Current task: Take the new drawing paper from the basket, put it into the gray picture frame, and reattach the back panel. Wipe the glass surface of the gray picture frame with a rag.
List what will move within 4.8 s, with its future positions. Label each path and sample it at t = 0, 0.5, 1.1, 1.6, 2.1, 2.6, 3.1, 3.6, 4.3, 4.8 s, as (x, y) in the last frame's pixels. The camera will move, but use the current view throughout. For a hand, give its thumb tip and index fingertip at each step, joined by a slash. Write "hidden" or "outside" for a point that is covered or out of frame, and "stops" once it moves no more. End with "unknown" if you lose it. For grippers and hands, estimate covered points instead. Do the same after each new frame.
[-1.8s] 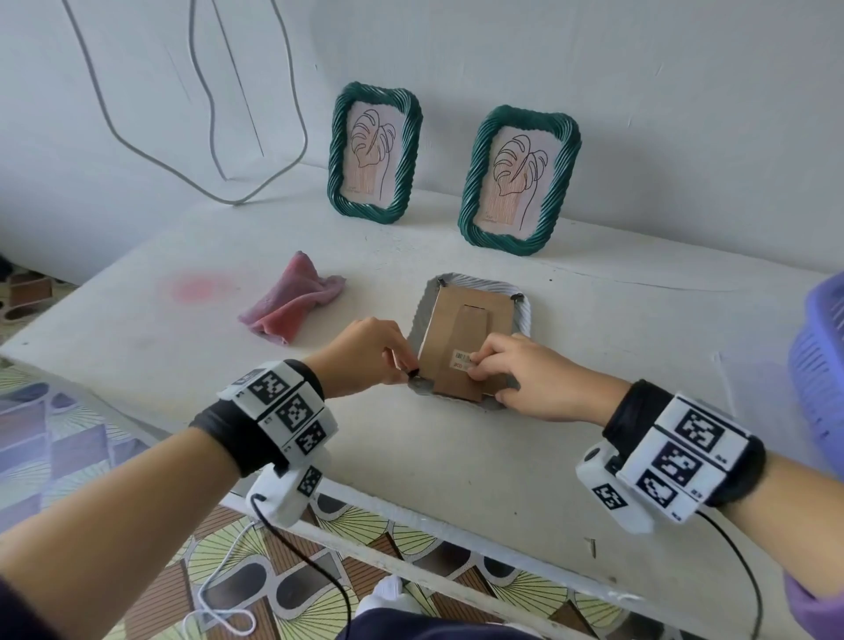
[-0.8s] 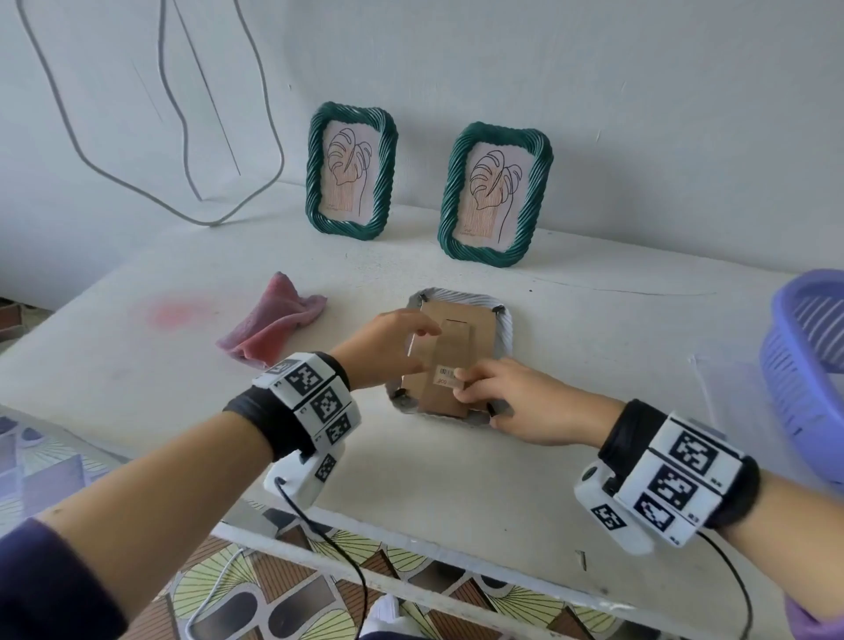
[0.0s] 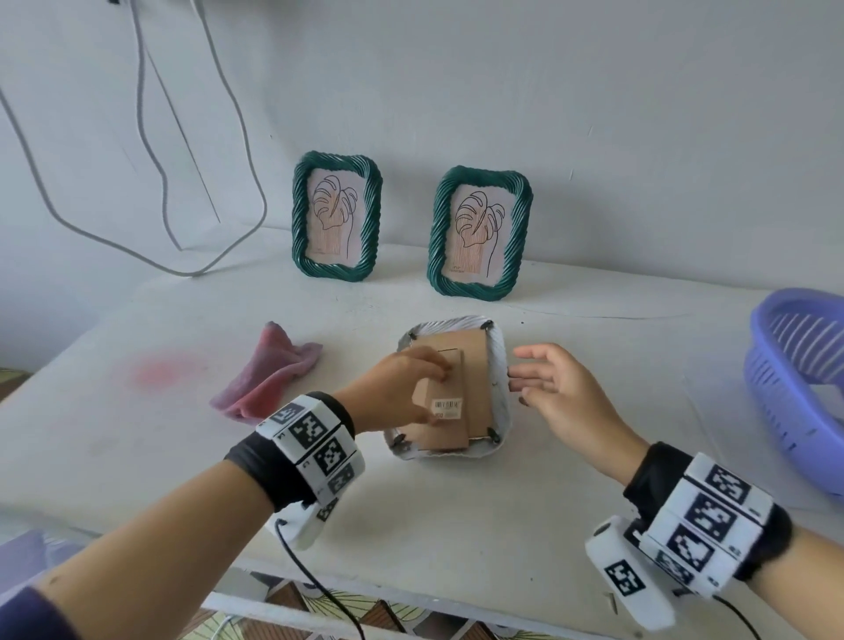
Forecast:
gray picture frame: (448, 387) (368, 354) (375, 375) (434, 387) stops
pink rag: (266, 373) (266, 373) (266, 373) (266, 373) (266, 373) (273, 370) (283, 360) (421, 315) (452, 333) (419, 329)
left hand: (440, 417)/(449, 372) (378, 325)/(363, 274) (333, 370)/(355, 338) (384, 386)/(391, 363) (387, 382)/(392, 353) (285, 384)/(307, 349) (284, 357)/(321, 351) (417, 333)/(449, 338) (443, 350)/(466, 357) (415, 346)/(432, 356)
right hand: (527, 386)/(511, 354) (401, 352)/(377, 297) (409, 411)/(420, 344) (468, 407)/(474, 354) (469, 415)/(471, 363) (471, 423)/(473, 368) (457, 428)/(475, 340) (455, 428)/(473, 342) (456, 430)/(470, 337) (458, 429)/(478, 341)

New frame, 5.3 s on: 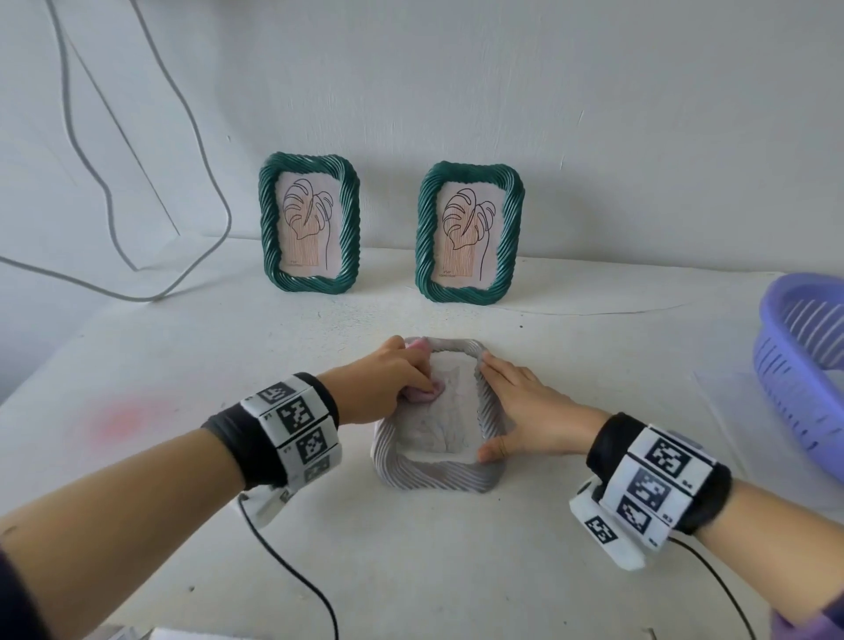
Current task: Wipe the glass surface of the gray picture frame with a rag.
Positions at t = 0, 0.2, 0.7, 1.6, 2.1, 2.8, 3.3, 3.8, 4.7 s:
pink rag: (421, 375) (424, 368) (459, 354) (425, 372) (434, 377) (416, 363) (413, 368) (411, 404) (449, 383)
left hand: (420, 383)/(435, 392) (419, 374)/(438, 383) (450, 359)/(466, 370) (417, 377)/(444, 373) (432, 383)/(449, 382) (396, 377)/(418, 385) (400, 375)/(423, 381) (395, 406)/(428, 413) (439, 388)/(466, 399)

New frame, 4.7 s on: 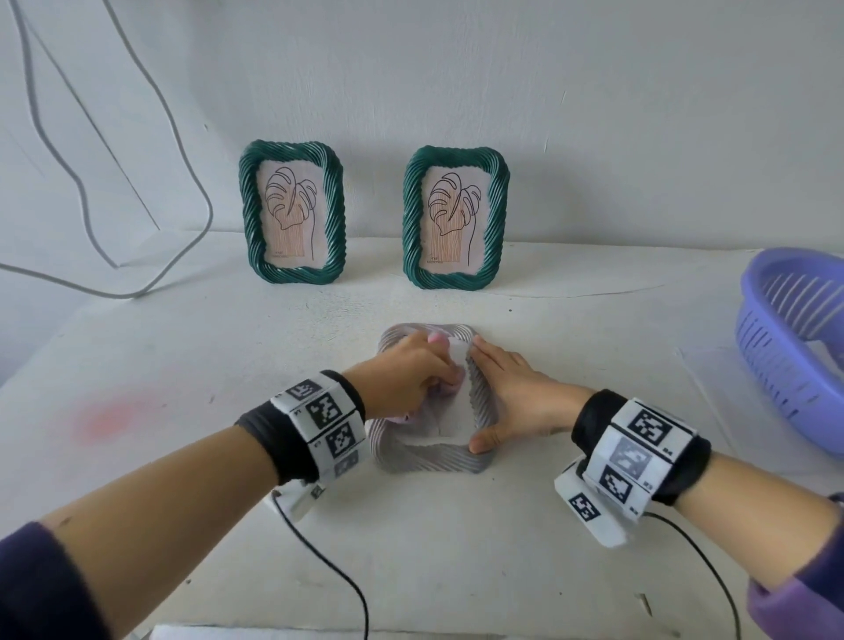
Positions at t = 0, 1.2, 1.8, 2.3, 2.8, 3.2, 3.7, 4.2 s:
pink rag: (440, 367) (454, 412) (419, 401) (402, 400) (383, 368) (419, 397) (421, 405) (297, 382)
left hand: (431, 373)/(458, 383) (442, 426)/(463, 436) (405, 405)/(430, 412) (399, 402)/(418, 407) (367, 364)/(400, 362) (415, 386)/(437, 394) (407, 391)/(437, 400) (325, 341)/(348, 348)

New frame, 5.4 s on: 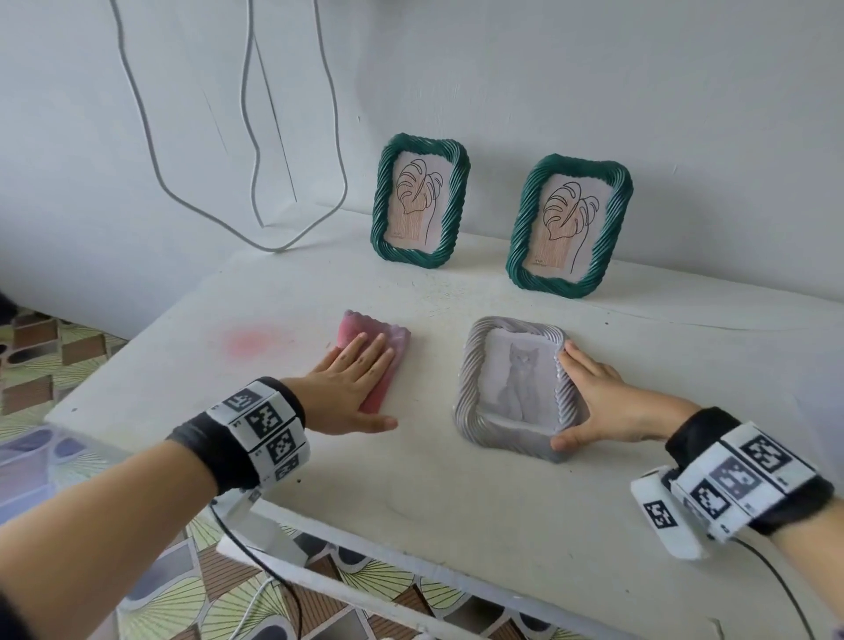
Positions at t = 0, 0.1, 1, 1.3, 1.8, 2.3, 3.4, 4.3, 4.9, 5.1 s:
gray picture frame: (518, 387) (518, 386) (521, 387) (525, 385) (541, 359) (472, 334) (536, 300) (555, 293) (549, 294) (555, 297)
pink rag: (372, 354) (372, 354) (353, 358) stops
left hand: (409, 424)/(390, 347) (408, 426)/(392, 350) (483, 396)/(469, 384) (492, 395)/(486, 362) (545, 340)/(531, 306) (446, 303)/(465, 291) (465, 321)/(473, 294) (487, 322)/(499, 290) (507, 322)/(515, 286) (524, 329)/(525, 287)
right hand: (543, 446)/(562, 344) (544, 446)/(563, 344) (554, 429)/(569, 376) (591, 385)/(586, 363) (582, 325)/(588, 293) (536, 317)/(529, 283) (578, 345)/(571, 304) (562, 330)/(591, 277) (604, 348)/(547, 279) (587, 323)/(565, 248)

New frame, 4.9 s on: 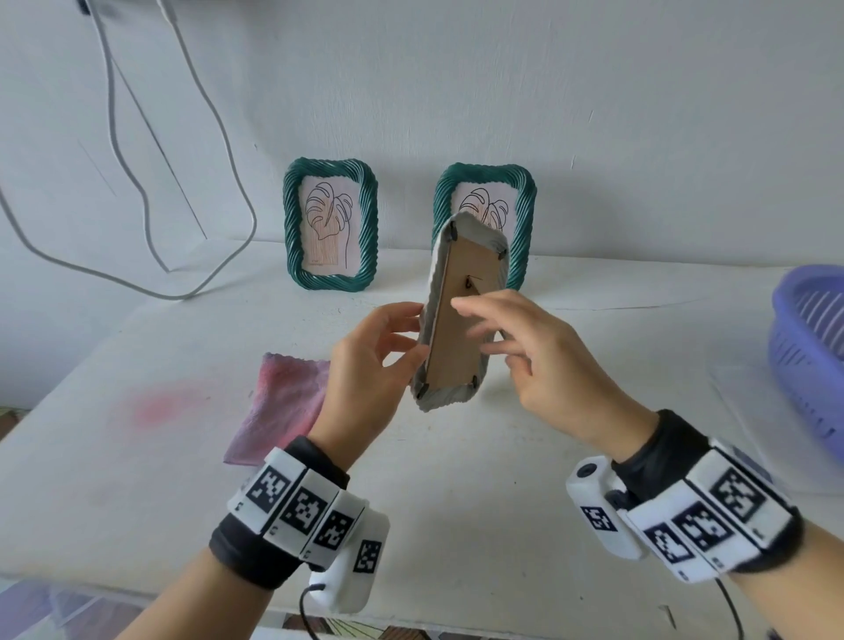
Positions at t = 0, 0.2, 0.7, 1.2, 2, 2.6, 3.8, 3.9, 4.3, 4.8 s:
gray picture frame: (459, 311) (465, 314) (522, 307) (527, 336) (634, 256) (618, 215) (621, 236) (620, 238) (627, 242) (630, 241)
left hand: (424, 346)/(425, 308) (441, 350)/(434, 308) (532, 375)/(493, 317) (482, 371)/(453, 304) (585, 277)/(582, 207) (574, 239)/(574, 181) (587, 264)/(587, 207) (588, 264)/(586, 206) (593, 271)/(593, 213) (599, 270)/(596, 210)
right hand: (520, 357)/(452, 299) (500, 335)/(463, 265) (504, 319)/(505, 260) (545, 340)/(536, 279) (679, 266)/(686, 196) (654, 227)/(659, 171) (661, 245)/(692, 190) (662, 246)/(682, 202) (671, 253)/(684, 208) (677, 250)/(690, 209)

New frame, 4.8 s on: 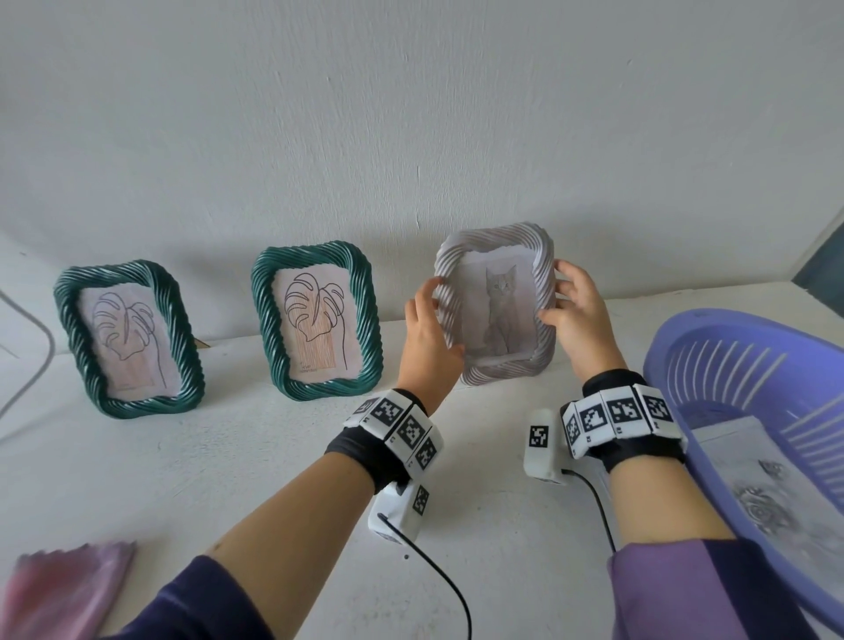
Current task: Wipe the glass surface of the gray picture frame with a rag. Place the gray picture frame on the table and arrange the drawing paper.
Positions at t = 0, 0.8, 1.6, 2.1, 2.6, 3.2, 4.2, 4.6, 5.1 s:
purple plastic basket: (754, 439) (754, 439) outside outside outside outside outside stops
stack of rose drawing papers: (657, 525) (657, 525) (657, 525) (670, 527) (667, 522) (542, 512) (403, 494) (367, 499) (341, 482)
left hand: (461, 348)/(443, 280) (467, 359)/(448, 294) (629, 530)/(583, 453) (636, 510)/(584, 452) (631, 523)/(629, 470) (498, 519)/(505, 467) (348, 489)/(335, 433) (323, 496)/(306, 453) (278, 490)/(282, 473)
right hand: (542, 312)/(551, 261) (577, 301)/(586, 256) (735, 561)/(691, 464) (743, 559)/(697, 464) (765, 544)/(725, 452) (732, 562)/(684, 470) (442, 467)/(410, 435) (408, 471)/(383, 431) (390, 451)/(387, 421)

